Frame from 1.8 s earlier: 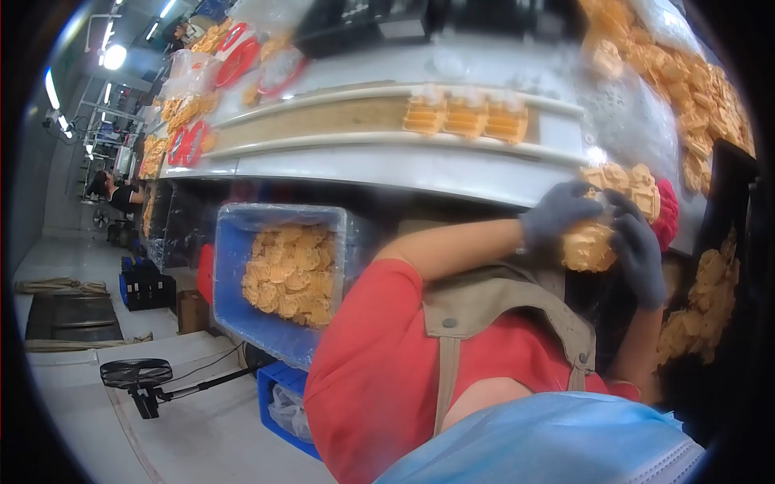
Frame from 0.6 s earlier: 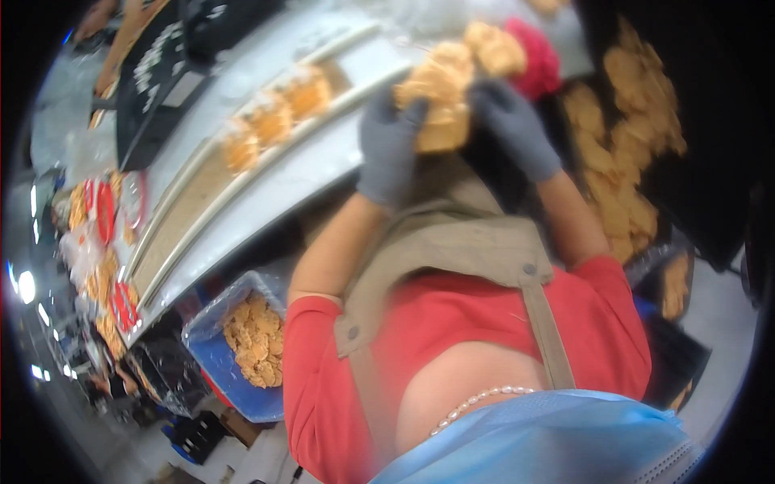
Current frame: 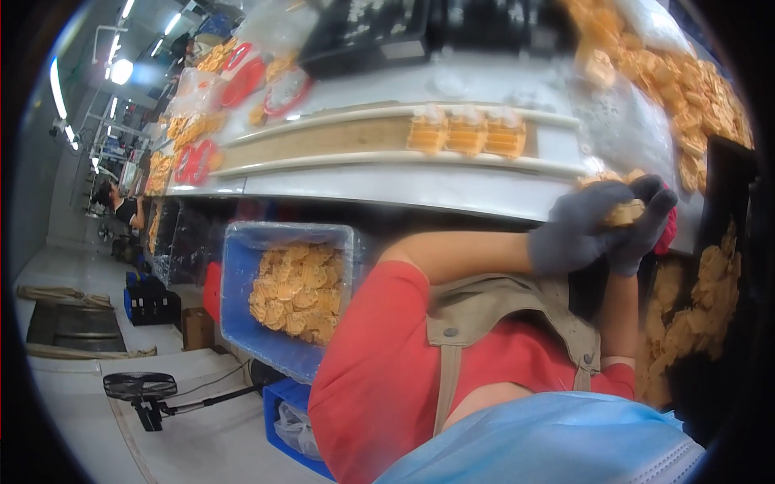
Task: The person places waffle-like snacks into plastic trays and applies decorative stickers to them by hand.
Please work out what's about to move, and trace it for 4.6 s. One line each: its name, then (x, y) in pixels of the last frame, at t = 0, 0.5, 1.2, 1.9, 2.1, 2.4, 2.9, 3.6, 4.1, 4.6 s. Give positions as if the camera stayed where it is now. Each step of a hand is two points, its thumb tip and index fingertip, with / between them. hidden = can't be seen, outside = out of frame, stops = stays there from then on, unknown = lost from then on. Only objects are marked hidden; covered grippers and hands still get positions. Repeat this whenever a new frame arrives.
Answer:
orange plastic shell with white gears: (622, 215) (589, 169) (652, 206) (650, 201) (678, 165) hidden hidden hidden hidden hidden
orange molded plastic cover: (625, 209) (589, 157) (656, 198) (653, 194) (682, 158) hidden hidden hidden hidden hidden
assembled orange plastic toy: (598, 180) (598, 180) (621, 200) (623, 203) (635, 157) hidden hidden hidden hidden hidden
assembled orange plastic toy: (632, 177) (641, 179) (655, 184) (653, 180) (682, 144) hidden hidden hidden hidden hidden
orange plastic shell with white gears: (427, 133) (427, 133) (427, 133) (427, 133) (427, 133) (427, 133) (427, 133) (427, 133) (429, 149) (508, 159)
left hand: (622, 233)/(627, 195) (588, 165)/(579, 140) (615, 218)/(622, 184) (628, 221)/(631, 160) (641, 178)/(635, 132) (655, 36)/(655, 47) (674, 55)/(664, 47) (447, 110)/(419, 104) (418, 134)/(411, 121) (490, 138)/(500, 133)
right hand: (666, 196)/(635, 196) (617, 189)/(622, 165) (663, 214)/(664, 204) (664, 197)/(655, 188) (688, 169)/(679, 153) (717, 85)/(716, 99) (704, 99)/(708, 91) (695, 180)/(693, 167) (654, 348)/(654, 342) (677, 300)/(678, 293)

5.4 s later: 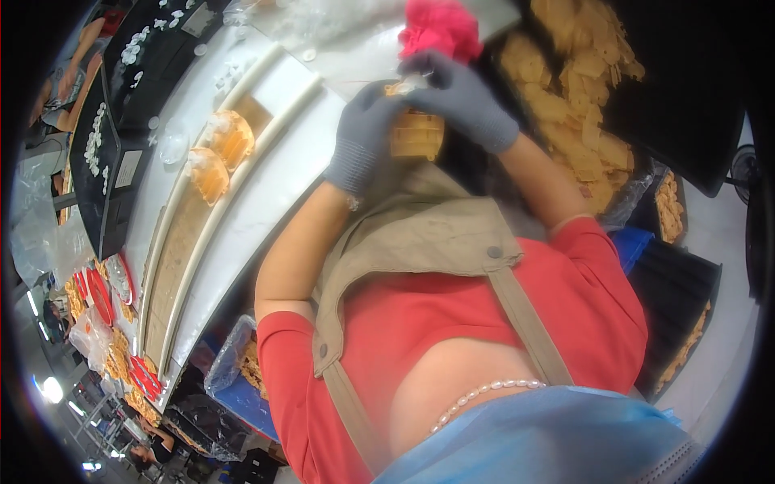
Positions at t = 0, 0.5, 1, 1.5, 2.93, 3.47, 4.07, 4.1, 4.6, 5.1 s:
orange plastic shell with white gears: (414, 127) (430, 122) (434, 122) (443, 115) (443, 96) (372, 76) (382, 47) stops
orange plastic shell with white gears: (208, 174) (208, 174) (208, 174) (208, 174) (208, 174) (208, 174) (208, 174) (208, 174) (198, 166) (393, 91)
orange molded plastic cover: hidden hidden hidden hidden (446, 84) (367, 60) (385, 39) stops
left hand: (405, 99)/(409, 88) (423, 103)/(426, 82) (429, 105)/(434, 84) (452, 121)/(456, 100) (457, 99)/(442, 64) (338, 62)/(334, 44) (205, 158)/(175, 163) (206, 157)/(179, 161) (193, 168)/(186, 157) (380, 93)/(386, 61)
right hand: (407, 94)/(401, 69) (433, 91)/(418, 71) (462, 97)/(448, 45) (622, 70)/(621, 75) (479, 45)/(457, 56) (372, 58)/(375, 36) (414, 39)/(433, 23) (425, 35)/(441, 14) outside (583, 68)/(591, 57)

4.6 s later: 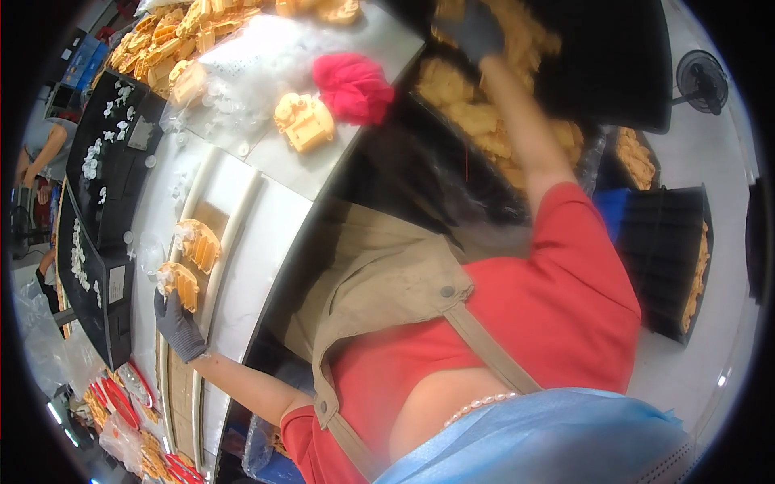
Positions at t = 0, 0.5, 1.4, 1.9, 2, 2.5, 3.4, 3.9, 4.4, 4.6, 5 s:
orange plastic shell with white gears: (179, 286) (314, 184) (309, 213) (302, 214) (300, 214) (301, 208) (282, 220) (286, 115) (289, 106) stops
orange plastic shell with white gears: (197, 244) (197, 244) (197, 244) (197, 244) (197, 244) (197, 244) (197, 244) (197, 244) (192, 249) (189, 236) (225, 205)
orange molded plastic cover: hidden (484, 79) (327, 183) (292, 202) (291, 202) (301, 197) (278, 210) (285, 106) (289, 99) stops
left hand: (175, 290)/(167, 280) (296, 195)/(293, 163) (260, 221)/(283, 192) (269, 220)/(256, 198) (271, 220)/(257, 199) (303, 224)/(279, 207) (279, 255)/(230, 238) (191, 261)/(158, 269) (184, 256)/(162, 251) (170, 263)/(171, 251) (204, 248)/(199, 225)
right hand: (440, 9)/outside (488, 73)/(493, 58) (346, 209)/(331, 191) (321, 214)/(327, 206) (317, 206)/(323, 199) (266, 189)/(270, 191) (285, 240)/(272, 207) (294, 112)/(311, 89) (471, 23)/(470, 7) (481, 22)/(478, 7) (506, 15)/outside

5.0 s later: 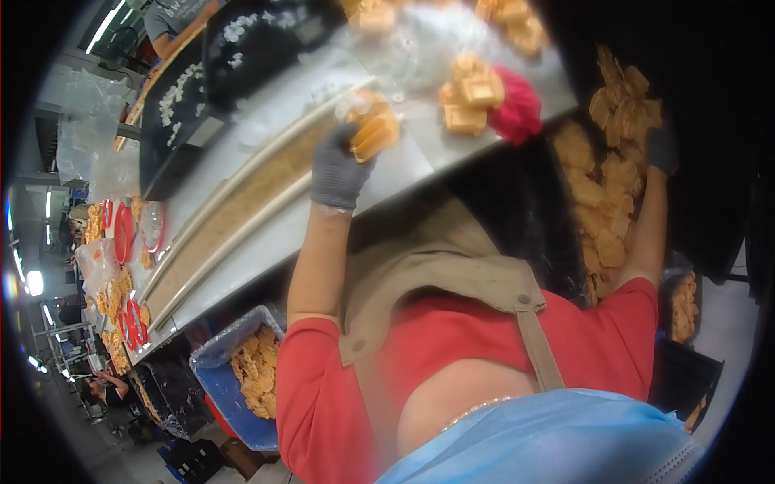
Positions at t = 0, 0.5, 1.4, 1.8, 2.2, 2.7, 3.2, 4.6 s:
orange plastic shell with white gears: (463, 114) (463, 114) (463, 114) (463, 114) (463, 114) (463, 114) (463, 114) (483, 115)
orange plastic shell with white gears: (371, 126) (413, 151) (399, 148) (433, 155) (435, 143) (421, 139) (435, 162) (472, 78)
orange molded plastic cover: (463, 109) (463, 109) (463, 109) (463, 109) (463, 109) (463, 109) (463, 109) (483, 109)
orange molded plastic cover: hidden (613, 107) (399, 142) (425, 139) (430, 133) (418, 127) (437, 151) (477, 71)
left hand: (356, 136)/(362, 117) (387, 135)/(401, 125) (381, 134)/(376, 120) (431, 150)/(417, 124) (442, 149)/(423, 122) (412, 144)/(388, 99) (444, 167)/(434, 137) (477, 100)/(473, 88)
right hand: (656, 124)/(662, 112) (616, 140)/(612, 128) (416, 164)/(411, 184) (443, 114)/(443, 121) (449, 94)/(440, 122) (438, 144)/(442, 109) (463, 126)/(457, 131) (498, 88)/(490, 65)

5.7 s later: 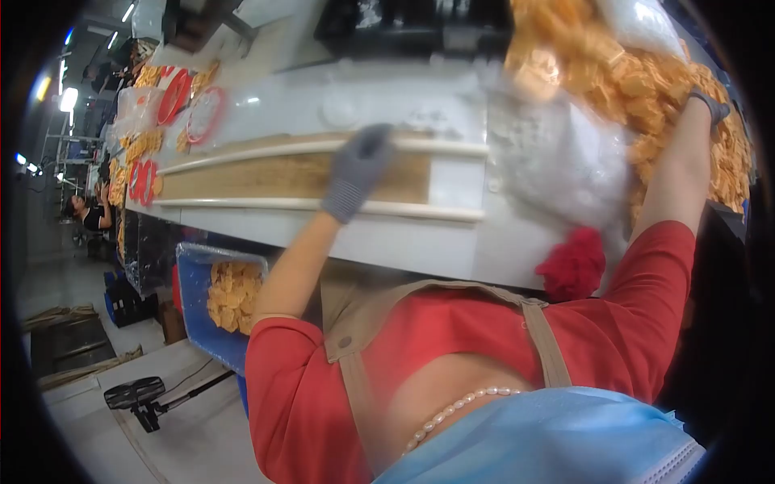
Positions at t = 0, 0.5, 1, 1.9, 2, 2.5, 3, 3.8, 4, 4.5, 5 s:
black plastic tray: (200, 19) hidden hidden hidden hidden outside outside hidden hidden outside outside
left hand: (385, 147)/(382, 132) (305, 113)/(294, 101) (268, 137)/(266, 124) (265, 181)/(261, 167) (259, 189)/(256, 174) (241, 184)/(242, 163) (247, 105)/(252, 86) outside outside outside outside

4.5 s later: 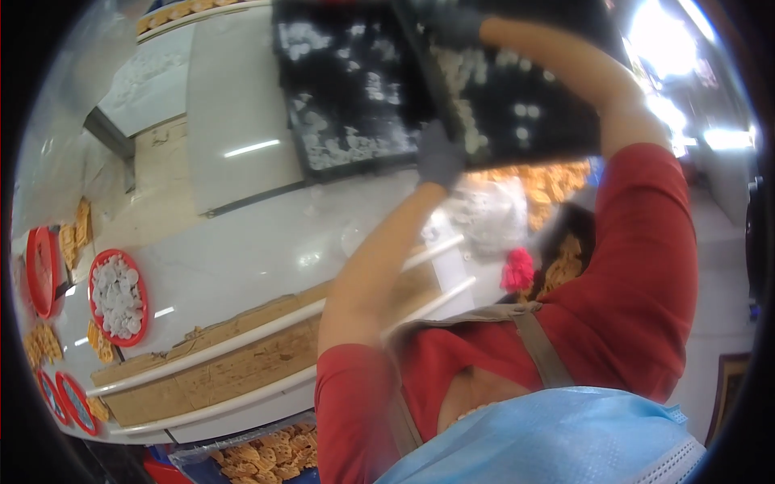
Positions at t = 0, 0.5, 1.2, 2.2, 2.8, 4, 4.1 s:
black plastic tray: (521, 73) (521, 105) (516, 118) (508, 127) (523, 124) (432, 168) (432, 168)
handful of small white gears: (458, 85) (481, 126) (460, 124) (451, 139) (436, 134) (285, 239) (264, 251)
left hand: (457, 138)/(441, 128) (463, 138)/(451, 135) (444, 140)/(434, 139) (426, 141)/(440, 132) (418, 139)/(431, 128) (260, 294)/(268, 250) (256, 311)/(265, 264)
right hand: (432, 41)/(427, 29) (504, 83)/(490, 65) (494, 124)/(490, 116) (434, 126)/(431, 122) (429, 138)/(418, 135) (289, 285)/(271, 264) (290, 317)/(274, 286)

